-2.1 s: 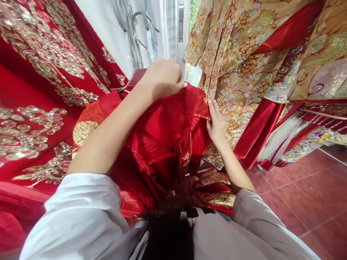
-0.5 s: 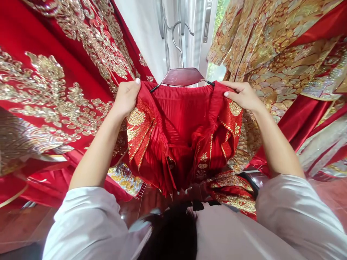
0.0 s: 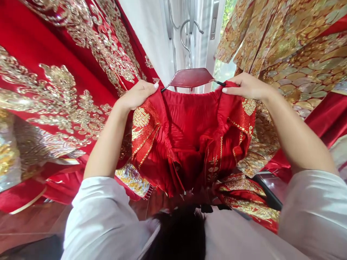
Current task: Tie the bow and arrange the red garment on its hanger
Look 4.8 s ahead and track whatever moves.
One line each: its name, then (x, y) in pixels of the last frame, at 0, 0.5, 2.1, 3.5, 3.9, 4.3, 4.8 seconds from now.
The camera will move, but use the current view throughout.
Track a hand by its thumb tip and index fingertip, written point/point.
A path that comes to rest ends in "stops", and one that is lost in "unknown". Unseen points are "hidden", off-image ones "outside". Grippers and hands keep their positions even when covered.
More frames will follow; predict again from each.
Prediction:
red pleated skirt with drawstring: (189, 137) (191, 134) (204, 132) (191, 135) (188, 135) (189, 133) (186, 132)
dark red hanger with metal hook: (191, 78) (193, 77) (181, 78) (191, 78) stops
left hand: (161, 85)/(152, 100) (168, 78)/(162, 95) (234, 73)/(209, 83) (160, 70)/(164, 65) (156, 88)/(153, 100) (137, 100)/(137, 103) (191, 157)/(191, 158)
right hand: (221, 94)/(232, 96) (221, 88)/(233, 94) (297, 30)/(281, 51) (246, 97)/(240, 90) unknown

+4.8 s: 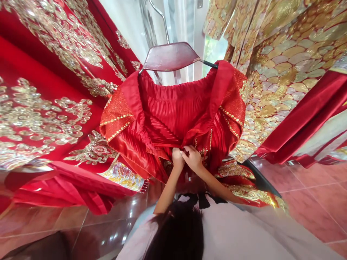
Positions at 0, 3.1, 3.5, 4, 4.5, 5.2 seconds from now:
left hand: (183, 148)/(183, 150) (184, 150)/(183, 148) (181, 151)/(181, 147) (176, 147)/(179, 143) (183, 155)/(186, 163) (179, 144)/(177, 143)
right hand: (182, 152)/(181, 150) (175, 133)/(177, 132) (182, 142)/(181, 144) (181, 145)/(184, 134) (180, 155)/(176, 157) (180, 153)/(181, 158)

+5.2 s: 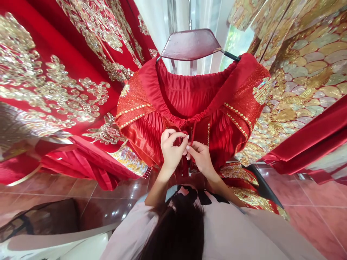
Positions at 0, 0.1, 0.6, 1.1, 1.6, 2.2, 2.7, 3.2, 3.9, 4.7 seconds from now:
red pleated skirt with drawstring: (187, 117) (187, 117) (186, 117) (185, 118) (188, 120) stops
left hand: (185, 136)/(183, 136) (185, 136)/(179, 132) (178, 142)/(171, 140) (150, 142)/(141, 138) (182, 132)/(179, 140) (188, 119)/(178, 116) (187, 107)/(187, 113) (170, 88)/(156, 92) (193, 86)/(191, 91) (183, 103)/(183, 103)
right hand: (185, 145)/(185, 151) (186, 146)/(185, 151) (184, 147)/(183, 150) (189, 146)/(188, 150) (201, 136)/(197, 131) (200, 113)/(202, 113) (202, 105)/(202, 106) (222, 87)/(227, 86) (201, 89)/(204, 80) (210, 97)/(211, 72)

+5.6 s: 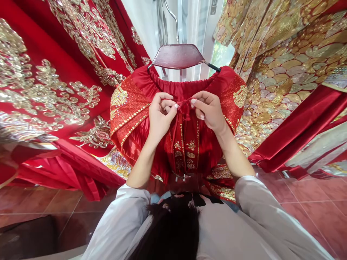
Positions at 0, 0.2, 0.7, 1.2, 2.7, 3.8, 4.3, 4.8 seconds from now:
red pleated skirt with drawstring: (180, 126) (180, 126) (179, 127) (178, 125) (183, 114) stops
red jacket with gold embroidery: (222, 182) (222, 182) (222, 182) (222, 182) (222, 182) (174, 158) (73, 215) (111, 182)
left hand: (176, 106)/(173, 102) (177, 105)/(172, 99) (169, 105)/(168, 106) (146, 88)/(140, 73) (199, 148)/(200, 145) unknown
right hand: (191, 100)/(192, 103) (197, 101)/(200, 98) (207, 96)/(210, 93) (232, 85)/(232, 76) (240, 137)/(238, 128) (206, 167)/(200, 144) (153, 171)/(159, 171) (79, 162)/(112, 163)

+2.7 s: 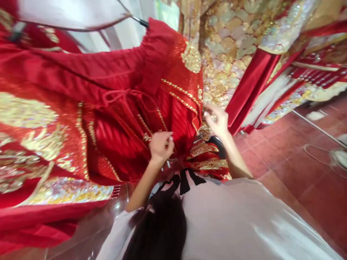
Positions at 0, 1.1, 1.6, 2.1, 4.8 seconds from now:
red jacket with gold embroidery: (207, 159) (142, 161) hidden outside (84, 172)
right hand: (204, 115)/(202, 106) (182, 153)/(171, 133) (117, 186)/(128, 181) unknown

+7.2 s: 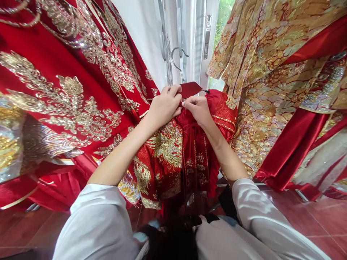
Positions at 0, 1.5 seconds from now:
left hand: (179, 107)/(183, 103) (179, 100)/(183, 101)

